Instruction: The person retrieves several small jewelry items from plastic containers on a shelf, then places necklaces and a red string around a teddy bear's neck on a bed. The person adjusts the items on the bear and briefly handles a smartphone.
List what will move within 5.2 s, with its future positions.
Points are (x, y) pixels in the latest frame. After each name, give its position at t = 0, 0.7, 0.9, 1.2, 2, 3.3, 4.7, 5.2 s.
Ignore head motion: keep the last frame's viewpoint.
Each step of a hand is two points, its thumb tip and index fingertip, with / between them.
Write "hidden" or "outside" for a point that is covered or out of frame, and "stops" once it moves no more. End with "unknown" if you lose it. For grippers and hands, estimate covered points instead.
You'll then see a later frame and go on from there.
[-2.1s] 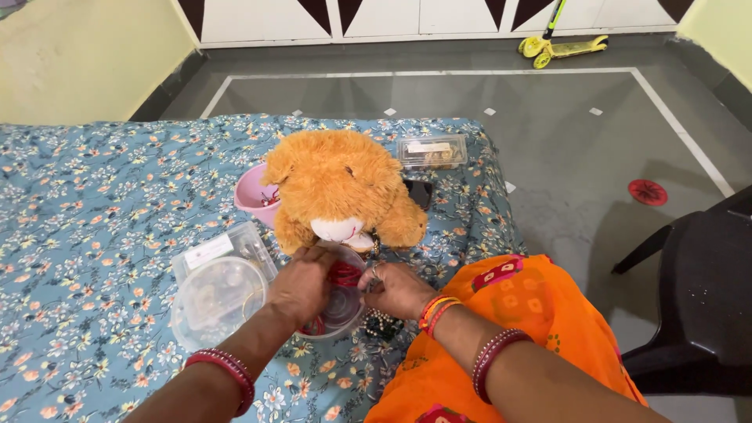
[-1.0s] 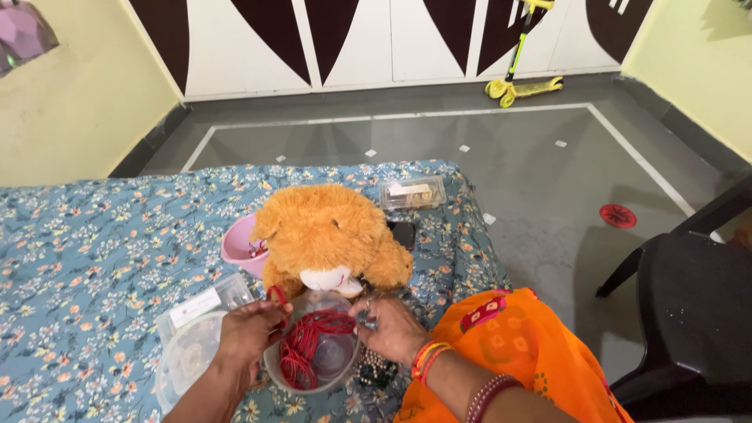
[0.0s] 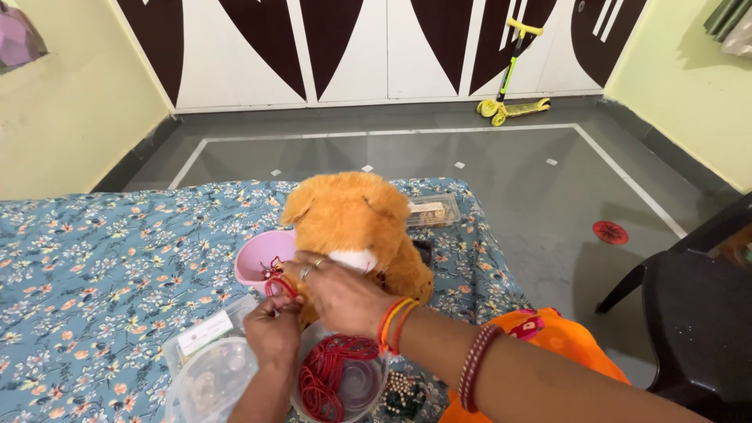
orange teddy bear: (353, 239) (353, 227) (351, 225) (353, 219) (357, 221) (359, 232) (363, 253) (363, 253)
red bangle set: (280, 289) (298, 279) (286, 277) (300, 271) (307, 281) hidden (319, 281) (319, 281)
left hand: (294, 300)/(298, 299) (303, 285)/(303, 283) (305, 280)/(295, 283) (297, 271)/(301, 278) (295, 276)/(293, 274) (296, 290)/(288, 287) (350, 361)/(350, 351) (348, 328)/(346, 334)
right hand: (325, 299)/(289, 265) (321, 293)/(295, 262) (317, 301)/(291, 268) (322, 298)/(293, 268) (310, 307)/(287, 262) (336, 314)/(305, 280) (388, 352)/(388, 344) (385, 348)/(369, 305)

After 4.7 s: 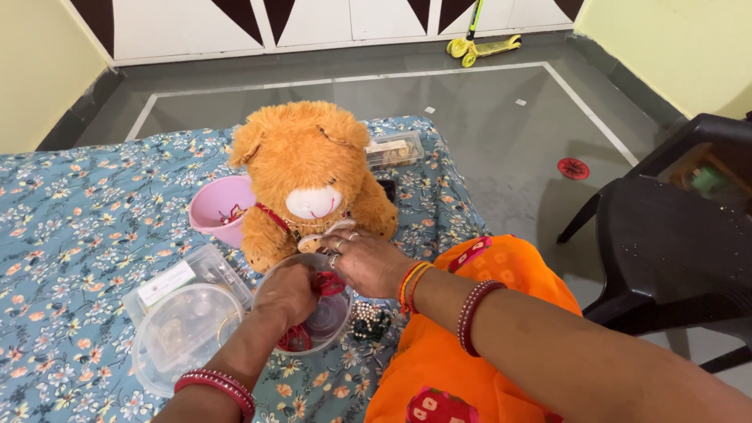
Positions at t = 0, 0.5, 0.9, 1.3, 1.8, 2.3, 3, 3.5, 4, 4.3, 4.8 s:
orange teddy bear: (309, 182) (309, 182) (309, 182) (309, 182) (309, 182) (302, 179) (286, 155) (297, 158) (297, 166) (295, 166) (299, 155)
red bangle set: hidden (310, 262) (303, 265) (307, 257) (343, 236) (395, 221) (376, 195) (368, 188) hidden hidden hidden
left hand: (310, 290)/(310, 282) (305, 259)/(304, 265) (291, 249)/(298, 255) (295, 238)/(305, 243) (316, 223)/(325, 230) (359, 223)/(376, 186) (356, 191)/(368, 178) (359, 201)/(368, 180) (362, 214)/(390, 186) (358, 209)/(381, 188) (355, 196)/(370, 166)
right hand: (345, 277)/(345, 271) (339, 271)/(323, 234) (314, 286)/(308, 231) (318, 282)/(301, 242) (340, 267)/(331, 239) (379, 238)/(394, 224) (363, 209)/(372, 187) (360, 199)/(363, 186) (360, 210)/(363, 200) (363, 208)/(364, 195) (366, 203)/(371, 190)

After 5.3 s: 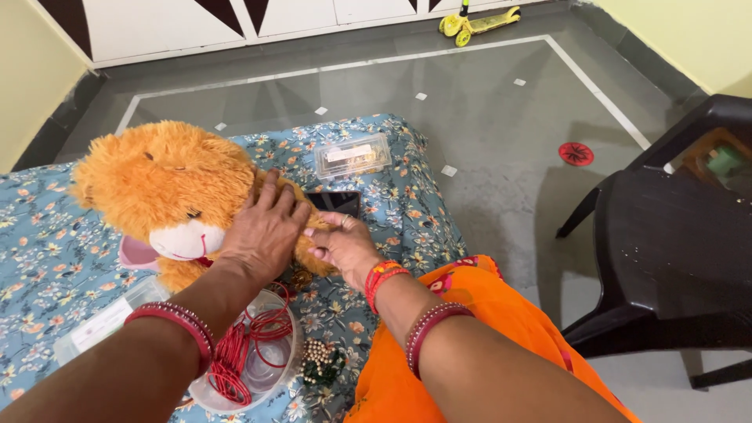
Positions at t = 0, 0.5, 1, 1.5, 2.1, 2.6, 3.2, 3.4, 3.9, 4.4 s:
orange teddy bear: (190, 206) (182, 211) (192, 221) (203, 229) (179, 229) (233, 230) stops
left hand: (288, 232)/(298, 201) (279, 239)/(298, 199) (296, 242)/(317, 184) (315, 237)/(325, 179) (291, 210)/(308, 177) (299, 150)/(306, 133) (331, 123)/(334, 103) (334, 126)/(332, 116) (363, 150)/(369, 127) (356, 168)/(358, 137)
right hand: (309, 233)/(315, 216) (301, 239)/(311, 219) (308, 236)/(312, 219) (325, 237)/(330, 224) (307, 251)/(314, 236) (342, 181)/(347, 162) (361, 130)/(360, 128) (358, 147)/(358, 147) (387, 158)/(384, 164) (383, 161)/(378, 166)

